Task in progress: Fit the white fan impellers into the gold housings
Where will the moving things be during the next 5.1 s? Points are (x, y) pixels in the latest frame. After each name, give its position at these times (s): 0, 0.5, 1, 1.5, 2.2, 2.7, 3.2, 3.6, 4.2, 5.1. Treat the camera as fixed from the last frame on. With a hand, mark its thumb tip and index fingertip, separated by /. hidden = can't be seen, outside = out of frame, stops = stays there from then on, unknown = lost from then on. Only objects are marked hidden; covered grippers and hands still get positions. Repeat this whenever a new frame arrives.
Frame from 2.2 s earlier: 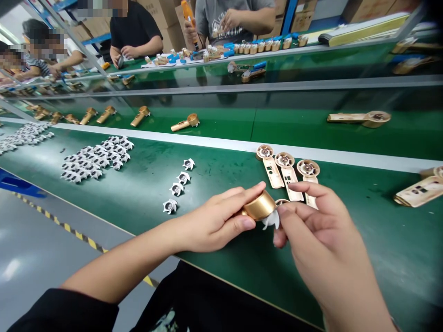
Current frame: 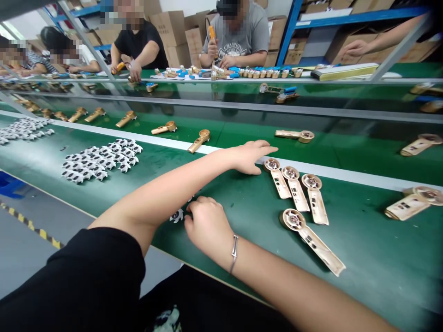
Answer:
gold fan housing: (277, 177) (234, 149) (168, 188) (197, 195) (205, 186) (201, 129) (192, 123) stops
gold fan housing: (296, 136) (296, 136) (296, 136) (296, 136) (296, 136) (296, 136) (230, 122) (243, 142) (255, 161) (260, 169)
white fan impeller: (176, 216) (176, 216) (197, 205) (219, 206) (225, 204) (213, 135) hidden hidden hidden hidden
white fan impeller: (188, 194) (188, 194) (188, 194) (188, 194) (188, 194) (188, 194) (187, 195) (260, 173) (261, 176) (267, 183)
left hand: (256, 173)/(277, 153) (232, 137)/(238, 132) (175, 177)/(184, 181) (199, 198)/(215, 186) (206, 205)/(221, 180) (207, 138)/(208, 122) (238, 133)/(239, 122) (246, 158)/(250, 143) (250, 177)/(266, 154) (243, 185)/(271, 163)
right hand: (186, 216)/(190, 217) (190, 218)/(186, 220) (202, 201)/(199, 209) (224, 199)/(221, 200) (228, 187)/(233, 182) (203, 202)/(198, 202) (198, 195)/(194, 202) (265, 170)/(268, 173) (269, 172)/(269, 173) (271, 173)/(278, 175)

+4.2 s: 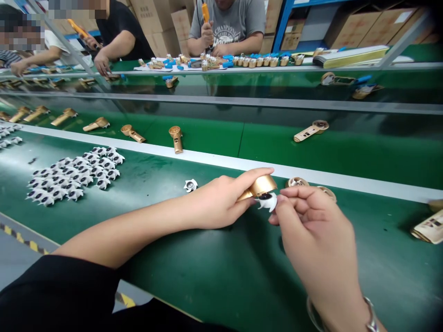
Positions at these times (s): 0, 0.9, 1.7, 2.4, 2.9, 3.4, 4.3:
gold fan housing: (260, 187) (267, 201) (160, 118) stops
gold fan housing: (311, 130) (311, 130) (311, 130) (311, 130) (311, 130) (245, 115) (294, 181)
white fan impeller: (267, 202) (276, 212) hidden hidden hidden hidden hidden
white fan impeller: (186, 203) (186, 203) (186, 203) (186, 203) (186, 203) (244, 217) (275, 205)
white fan impeller: hidden hidden hidden hidden (212, 221) (234, 242) (234, 242)
bunch of white fan impellers: (104, 166) (104, 166) (104, 166) (137, 172) (195, 202) (208, 211) (208, 211)
left hand: (253, 201)/(272, 170) (245, 211)/(279, 184) (177, 148)/(165, 121) (151, 186)/(148, 165) (218, 247)/(222, 195) (246, 125)/(239, 112) (257, 199)/(277, 172)
right hand: (278, 197)/(277, 197) (281, 198)/(289, 199) unknown

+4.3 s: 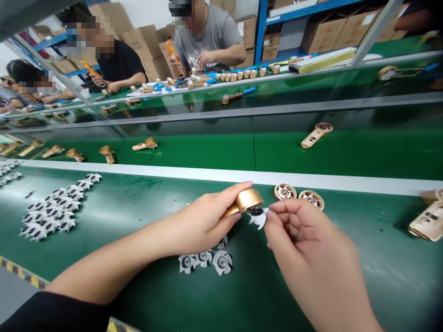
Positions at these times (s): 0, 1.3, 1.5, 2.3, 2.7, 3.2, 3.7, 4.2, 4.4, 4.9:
gold fan housing: (245, 201) (211, 160) (202, 147) (158, 168) stops
gold fan housing: (317, 135) (317, 135) (317, 135) (280, 126) (245, 199) (251, 209) (222, 152) (212, 159) stops
gold fan housing: (322, 284) (322, 284) (322, 284) (322, 284) (322, 284) (322, 284) (322, 284) (322, 284) (308, 268) (365, 330)
white fan impeller: (258, 218) (228, 159) hidden hidden hidden hidden hidden hidden hidden hidden
white fan impeller: (222, 263) (222, 263) (222, 263) (224, 270) (261, 220) (262, 221) (229, 153) hidden hidden hidden
white fan impeller: (220, 239) (220, 239) (220, 239) (220, 239) (220, 239) (220, 239) (220, 239) (239, 270) (338, 307) (365, 323)
left hand: (237, 214)/(254, 183) (221, 169)/(221, 145) (207, 152)/(203, 139) (272, 144)/(271, 138) (242, 211)/(256, 181) (242, 216)/(260, 188) (222, 160)/(223, 143) (279, 219)/(284, 204) (296, 292)/(314, 259) outside/(330, 259)
right hand: (269, 214)/(267, 217) (240, 238)/(231, 234) (243, 255)/(229, 263) (240, 261)/(238, 281) (270, 219)/(269, 222) (273, 215)/(274, 218) (239, 240)/(228, 238) (256, 273)/(252, 285) (347, 321)/(347, 328) (385, 318)/(356, 308)

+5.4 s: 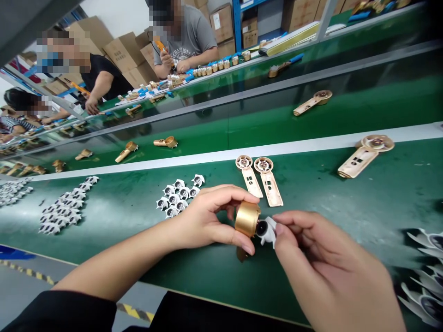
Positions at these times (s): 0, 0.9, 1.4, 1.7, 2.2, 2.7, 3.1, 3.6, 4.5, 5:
gold fan housing: (246, 224) (209, 164) (120, 133) stops
gold fan housing: (248, 175) (248, 175) (248, 175) (247, 175) (224, 179) (223, 178) (219, 181) (194, 135) (160, 133) (160, 133)
gold fan housing: (312, 102) (312, 102) (312, 102) (312, 102) (312, 102) (312, 102) (312, 102) (312, 102) (219, 146) (221, 168)
white fan impeller: (198, 181) (198, 181) (198, 181) (198, 181) (198, 181) (198, 181) (198, 181) (198, 181) (246, 171) (234, 178)
white fan impeller: (267, 231) (224, 166) hidden hidden hidden hidden hidden hidden hidden hidden
white fan impeller: (195, 193) (195, 193) (193, 193) (208, 204) (250, 185) (255, 185) (249, 192) hidden hidden hidden
left hand: (251, 262)/(262, 205) (221, 182)/(231, 149) (218, 160)/(227, 134) (239, 175)/(250, 160) (231, 188)/(252, 160) (234, 191)/(260, 157) (230, 202)/(254, 165) (195, 140)/(198, 125) (220, 153)/(228, 143) (220, 181)/(232, 155)
right hand: (281, 227)/(274, 231) (234, 205)/(229, 204) (191, 191)/(198, 192) (220, 202)/(217, 209) (257, 176)/(254, 177) (264, 179)/(261, 174) (254, 176)/(262, 167) (205, 181)/(208, 179) (252, 163)/(250, 164) (243, 173)/(240, 169)

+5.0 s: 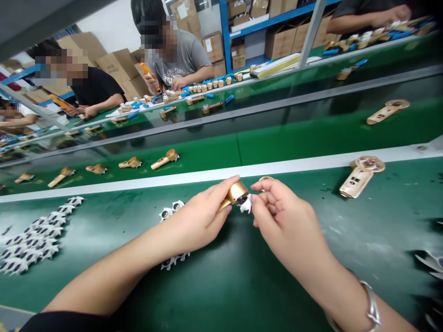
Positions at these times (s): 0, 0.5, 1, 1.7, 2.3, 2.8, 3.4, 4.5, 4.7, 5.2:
gold fan housing: (234, 195) (229, 192) (235, 196) (208, 186) (167, 157) (144, 169) stops
gold fan housing: (267, 180) (267, 180) (267, 180) (267, 180) (267, 180) (279, 194) hidden (277, 210) stops
white fan impeller: (245, 204) (245, 204) (248, 207) (232, 193) hidden hidden hidden hidden hidden hidden
white fan impeller: (182, 251) (182, 251) (182, 251) (182, 251) (182, 251) (250, 242) (273, 253) (287, 219) stops
left hand: (230, 207)/(241, 178) (227, 210)/(239, 179) (228, 214)/(241, 181) (217, 199)/(230, 171) (185, 164)/(174, 146) (264, 189)/(279, 180) (271, 241)/(300, 218) (274, 225)/(266, 179) (277, 226)/(274, 181) (277, 228)/(273, 181)
right hand: (255, 199)/(251, 194) (254, 199)/(250, 193) (254, 198)/(255, 184) (243, 198)/(239, 191) (190, 249)/(190, 257) (259, 237)/(258, 242) (280, 247)/(277, 247) (294, 211)/(287, 215) (294, 209)/(289, 214) (293, 213)/(289, 215)

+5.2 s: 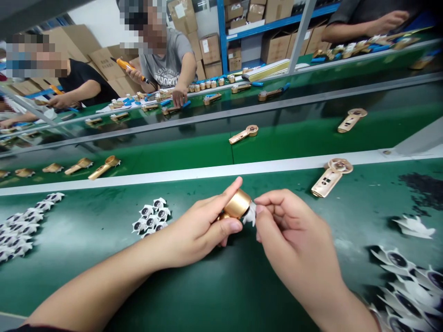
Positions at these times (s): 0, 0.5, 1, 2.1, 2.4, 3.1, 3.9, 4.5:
gold fan housing: (235, 207) (230, 200) (166, 152) (153, 146) stops
gold fan housing: (244, 135) (244, 135) (244, 135) (244, 135) (212, 134) (258, 156) (368, 207) (368, 207)
gold fan housing: (352, 120) (352, 120) (352, 120) (352, 120) (352, 120) (341, 107) (338, 185) (338, 185)
gold fan housing: (331, 177) (331, 177) (331, 177) (331, 177) (331, 177) (327, 177) (404, 209) (404, 209)
white fan impeller: (250, 214) (242, 206) hidden hidden hidden hidden hidden hidden
left hand: (240, 223)/(243, 179) (224, 214)/(237, 170) (174, 153)/(170, 140) (283, 179)/(278, 137) (211, 143)/(207, 136) (304, 130)/(294, 125) (321, 174)/(292, 162) (305, 172)/(301, 167)
right hand: (257, 209)/(253, 211) (255, 200)/(249, 193) (228, 220)/(228, 221) (390, 150)/(367, 153) (394, 139)/(384, 148) (344, 171)/(329, 169) outside (393, 174)/(373, 179)

